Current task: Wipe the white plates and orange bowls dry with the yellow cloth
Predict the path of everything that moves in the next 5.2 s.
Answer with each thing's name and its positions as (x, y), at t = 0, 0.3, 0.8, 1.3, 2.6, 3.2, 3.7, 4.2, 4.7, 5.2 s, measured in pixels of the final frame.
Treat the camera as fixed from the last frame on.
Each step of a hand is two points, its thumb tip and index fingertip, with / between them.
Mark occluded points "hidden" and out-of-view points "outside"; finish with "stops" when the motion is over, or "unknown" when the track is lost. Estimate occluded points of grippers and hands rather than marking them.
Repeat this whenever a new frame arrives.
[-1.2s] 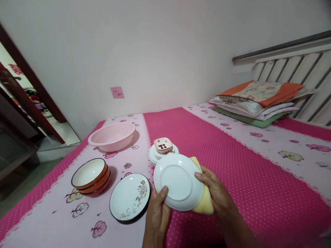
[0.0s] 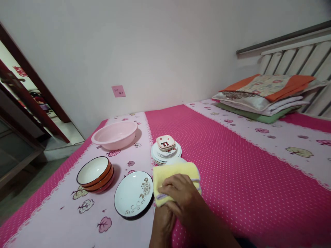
small white floral plate: (176, 180) (179, 190) (175, 182) (184, 191) (167, 179) (164, 179) (161, 177) (158, 177) (163, 176) (169, 175)
yellow cloth: (176, 179) (184, 174) (200, 194) (195, 173) (202, 171) (199, 189) (195, 211) stops
left hand: (168, 181)/(168, 172) (183, 192)/(176, 178) (169, 182)/(164, 170) (167, 177)/(182, 172) (142, 179)/(153, 169) (140, 181)/(151, 169) (137, 182)/(148, 169) (138, 182)/(144, 171) (145, 180)/(152, 170) (154, 179)/(157, 169)
right hand: (170, 194)/(157, 192) (180, 186)/(166, 174) (196, 178)/(195, 174) (190, 175)/(180, 164) (207, 169)/(199, 161) (200, 176)/(192, 169) (172, 199)/(169, 194) (170, 188)/(173, 192) (172, 187)/(172, 189) (173, 184)/(174, 185)

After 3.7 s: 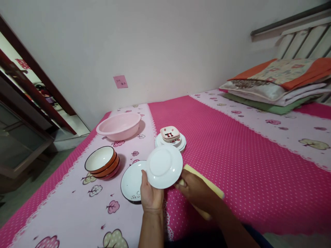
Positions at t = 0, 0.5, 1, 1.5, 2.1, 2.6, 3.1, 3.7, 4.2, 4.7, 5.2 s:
small white floral plate: (164, 167) (162, 166) (167, 166) (174, 165) (177, 165) (172, 162) (167, 162) (165, 162) (164, 163) (170, 165) (173, 165)
left hand: (142, 171)/(152, 159) (142, 171)/(148, 161) (150, 168)/(156, 159) (158, 168)/(161, 158) (164, 171)/(167, 166) (154, 168)/(159, 157) (150, 167)/(153, 156) (148, 168)/(150, 156) (146, 168)/(150, 156) (153, 168)/(155, 157) (158, 168)/(158, 164)
right hand: (176, 187)/(173, 182) (174, 176)/(177, 180) (176, 175)/(177, 177) (178, 172)/(178, 173) (180, 170)/(180, 174) (184, 170)/(184, 174) (184, 172)/(185, 176) (182, 171)/(185, 177) (180, 175)/(184, 180) (182, 167)/(180, 179) (181, 166)/(176, 175)

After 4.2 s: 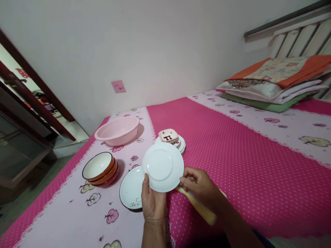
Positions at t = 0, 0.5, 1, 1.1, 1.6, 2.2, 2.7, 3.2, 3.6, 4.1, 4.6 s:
small white floral plate: (163, 167) (169, 169) (172, 170) (172, 170) (165, 165) (160, 166) (181, 170) (174, 170) (183, 171) (190, 182) (181, 173)
yellow cloth: (200, 205) (200, 205) (200, 205) (200, 205) (197, 202) (203, 187) (196, 165) (207, 176) (213, 167) (198, 164) (194, 181)
left hand: (145, 174)/(149, 161) (152, 173)/(154, 162) (157, 173)/(157, 169) (158, 174)/(157, 171) (152, 171)/(153, 159) (154, 174)/(148, 161) (185, 189)/(179, 163) (171, 184)/(164, 162) (179, 188)/(174, 163) (193, 197)/(189, 170) (165, 176)/(174, 167)
right hand: (180, 180)/(183, 185) (181, 172)/(179, 184) (180, 171)/(175, 180) (180, 170)/(175, 180) (181, 177)/(177, 178) (197, 171)/(195, 172) (196, 166)/(190, 155) (207, 187)/(200, 193) (215, 158)/(213, 158) (197, 174)/(182, 159) (192, 191)/(178, 193)

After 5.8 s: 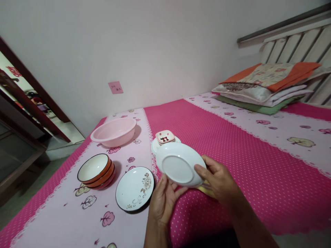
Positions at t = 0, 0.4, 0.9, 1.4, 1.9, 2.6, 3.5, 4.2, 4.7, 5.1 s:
small white floral plate: (180, 165) (172, 173) (161, 168) (165, 169) (185, 174) (183, 175) (192, 179) (178, 173) (174, 171) (174, 172)
yellow cloth: (207, 190) (207, 190) (206, 178) (202, 176) (195, 168) (209, 190) (184, 176) (218, 165) (214, 192) (208, 191)
left hand: (165, 173)/(170, 163) (157, 177)/(161, 161) (153, 177)/(151, 163) (156, 176)/(156, 165) (176, 176)/(180, 168) (161, 173)/(172, 163) (165, 175)/(179, 168) (153, 173)/(163, 164) (152, 173)/(159, 164) (152, 173)/(160, 164)
right hand: (192, 164)/(188, 163) (190, 181)/(177, 183) (197, 184)/(188, 174) (200, 160)/(198, 157) (196, 165)/(190, 161) (200, 184)/(197, 182) (182, 183)/(175, 179) (219, 160)/(216, 158) (192, 181)/(188, 175) (194, 177)/(193, 179)

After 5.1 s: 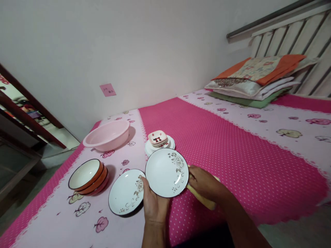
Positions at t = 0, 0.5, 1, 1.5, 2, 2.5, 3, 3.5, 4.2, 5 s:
small white floral plate: (167, 172) (171, 170) (174, 169) (195, 140) (189, 144) (185, 142) stops
left hand: (144, 175)/(153, 165) (147, 174)/(156, 163) (162, 169)/(168, 161) (171, 173)/(179, 170) (172, 172)/(180, 171) stops
right hand: (185, 176)/(184, 179) (184, 162)/(185, 172) (187, 161)/(191, 171) (205, 145)/(206, 145) (195, 146)/(195, 147) (192, 148)/(191, 149) (173, 147)/(171, 151) (170, 146)/(168, 150) (167, 146)/(168, 147) (164, 152)/(165, 153)

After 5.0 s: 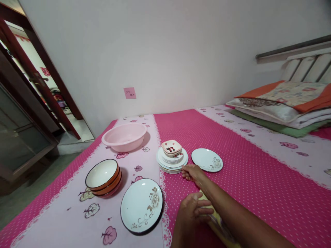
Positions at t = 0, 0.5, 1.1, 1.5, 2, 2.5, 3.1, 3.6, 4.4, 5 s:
yellow cloth: (215, 220) (215, 220) (215, 220) (215, 220) (215, 220) (215, 220) (215, 220) (215, 220) (215, 220) (221, 217)
left hand: (195, 193)/(202, 195) (195, 193)/(202, 194) (196, 192)/(201, 195) (196, 193)/(201, 196) (195, 192)/(200, 196) (196, 192)/(201, 197) (196, 192)/(201, 196) (195, 193)/(201, 195) (197, 193)/(201, 196) (199, 196)/(195, 194)
right hand: (180, 165)/(179, 166) (179, 165)/(179, 167) (178, 166)/(178, 167) (178, 166)/(177, 168) (190, 168)/(190, 172) (179, 168)/(178, 170) (181, 167)/(181, 169) (217, 163)/(218, 163) (216, 161)/(216, 161) (210, 202)/(207, 197)

